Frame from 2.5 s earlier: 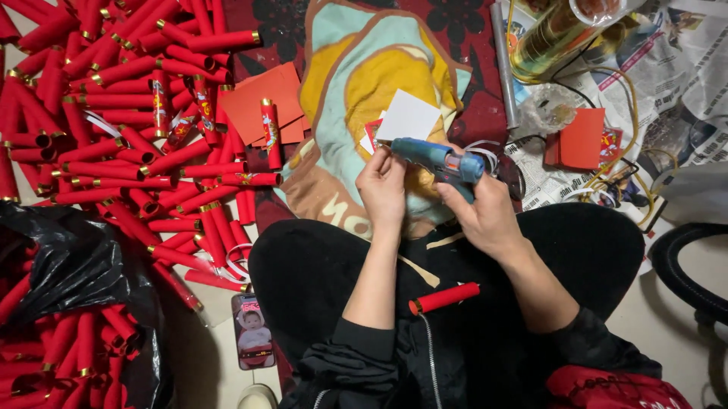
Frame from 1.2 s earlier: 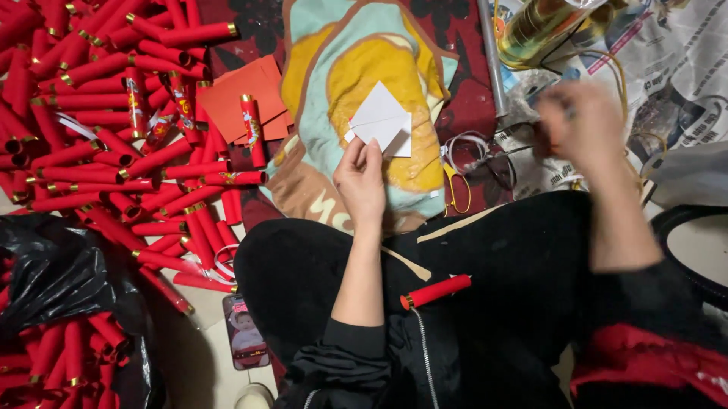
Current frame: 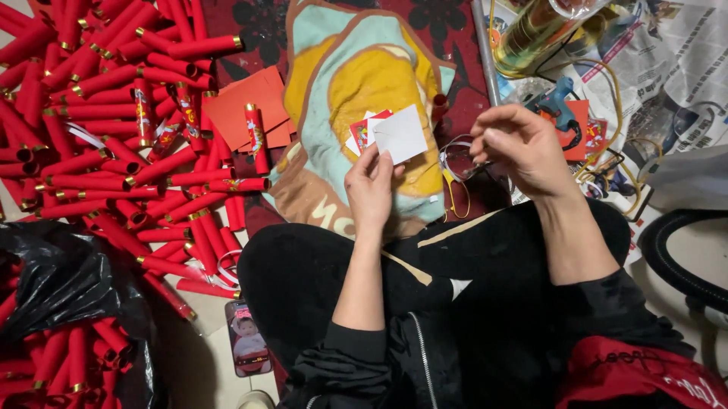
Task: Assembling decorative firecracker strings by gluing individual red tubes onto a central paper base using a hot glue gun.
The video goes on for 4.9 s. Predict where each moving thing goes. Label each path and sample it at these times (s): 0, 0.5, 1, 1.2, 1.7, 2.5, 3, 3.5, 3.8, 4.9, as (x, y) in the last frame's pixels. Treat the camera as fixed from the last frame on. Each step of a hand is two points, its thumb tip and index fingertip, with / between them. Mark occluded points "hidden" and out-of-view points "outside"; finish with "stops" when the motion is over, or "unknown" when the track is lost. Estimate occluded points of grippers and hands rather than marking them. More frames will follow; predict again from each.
red tube with gold tip: (438, 110) (437, 116) (481, 116) (476, 121) (427, 149) (447, 143) (435, 139) (420, 137) (420, 135) (412, 132)
patterned paper square with white back: (399, 135) (381, 129) (381, 128) (388, 129) (411, 152) (424, 142) (428, 143) (421, 142) (424, 143) (400, 142)
left hand: (385, 156)/(382, 140) (370, 152)/(364, 136) (370, 149)/(368, 136) (377, 150)/(379, 139) (410, 163)/(406, 145) (411, 162)/(420, 159) (412, 161)/(421, 168) (417, 163)/(418, 148) (417, 158)/(418, 146) (403, 153)/(395, 143)
right hand: (486, 134)/(483, 118) (434, 132)/(427, 109) (500, 99)/(497, 67) (502, 101)/(496, 77) (442, 123)/(422, 100) (467, 118)/(449, 95) (455, 112)/(437, 87) (463, 97)/(447, 81) (434, 153)/(424, 136) (409, 149)/(407, 142)

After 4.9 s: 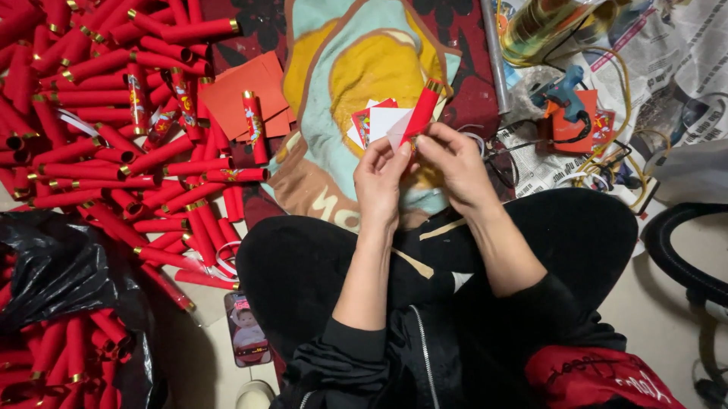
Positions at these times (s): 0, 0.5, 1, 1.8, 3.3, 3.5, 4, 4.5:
red tube with gold tip: (417, 123) (419, 125) (416, 125) (417, 122) (272, 110) (240, 123) (216, 149) (211, 157)
patterned paper square with white back: (404, 133) (405, 140) (408, 145) (410, 133) (276, 116) (249, 128) (219, 149) (212, 157)
left hand: (407, 144)/(399, 133) (404, 145)/(395, 134) (398, 143)/(393, 133) (413, 148)/(406, 132) (280, 142)/(270, 132) (258, 156)/(242, 149) (239, 144)/(196, 159) (394, 152)/(377, 122)
right hand: (414, 140)/(411, 133) (415, 137)/(418, 131) (415, 126)/(417, 124) (412, 130)/(411, 120) (439, 116)/(432, 107) (432, 117)/(427, 109) (410, 124)/(417, 103) (421, 129)/(424, 118)

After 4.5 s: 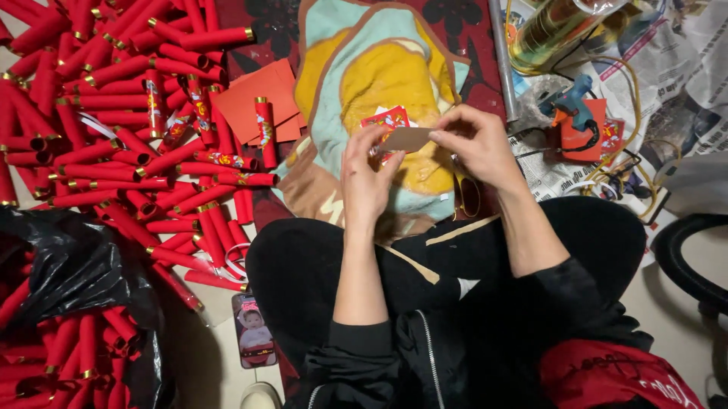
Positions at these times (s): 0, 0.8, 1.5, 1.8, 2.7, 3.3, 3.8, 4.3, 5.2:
blue hot glue gun: (573, 103) (573, 103) (591, 77) (494, 142) (514, 134) (553, 112) (571, 105) stops
patterned paper square with white back: (407, 139) (419, 132) (399, 127) (405, 128) (406, 128) (426, 137) (428, 138) (424, 138) (436, 134)
left hand: (404, 159)/(388, 129) (411, 152)/(407, 146) (396, 147)/(400, 148) (402, 150)/(404, 139) (400, 152)/(403, 138) (417, 154)/(425, 142) (406, 165)/(372, 131) (230, 227)/(211, 219) (414, 147)/(397, 129)
right hand: (432, 136)/(434, 126) (444, 135)/(447, 125) (589, 95)/(625, 55) (487, 169)/(485, 171) (509, 162)/(521, 152) (557, 98)/(553, 87) (440, 160)/(438, 162) stops

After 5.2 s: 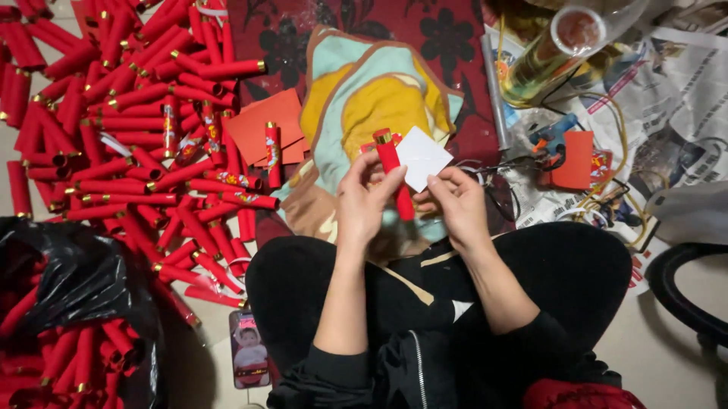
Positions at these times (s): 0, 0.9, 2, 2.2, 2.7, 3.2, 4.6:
patterned paper square with white back: (422, 158) (403, 172) (410, 172) (407, 173) (407, 178) (408, 178) (416, 165)
red tube with gold tip: (395, 174) (396, 169) (412, 167) (418, 168) (418, 158) (422, 164) (427, 156)
left hand: (405, 170)/(389, 153) (409, 165)/(392, 152) (420, 181)/(413, 172) (425, 183)/(407, 167) (420, 183)/(407, 170) (417, 181)/(402, 164) (419, 182)/(418, 173)
right hand: (429, 179)/(430, 181) (402, 201)/(405, 188) (426, 177)/(418, 172) (428, 171)/(418, 169) (422, 169)/(421, 168) (421, 179)/(423, 169) (421, 162)/(416, 157)

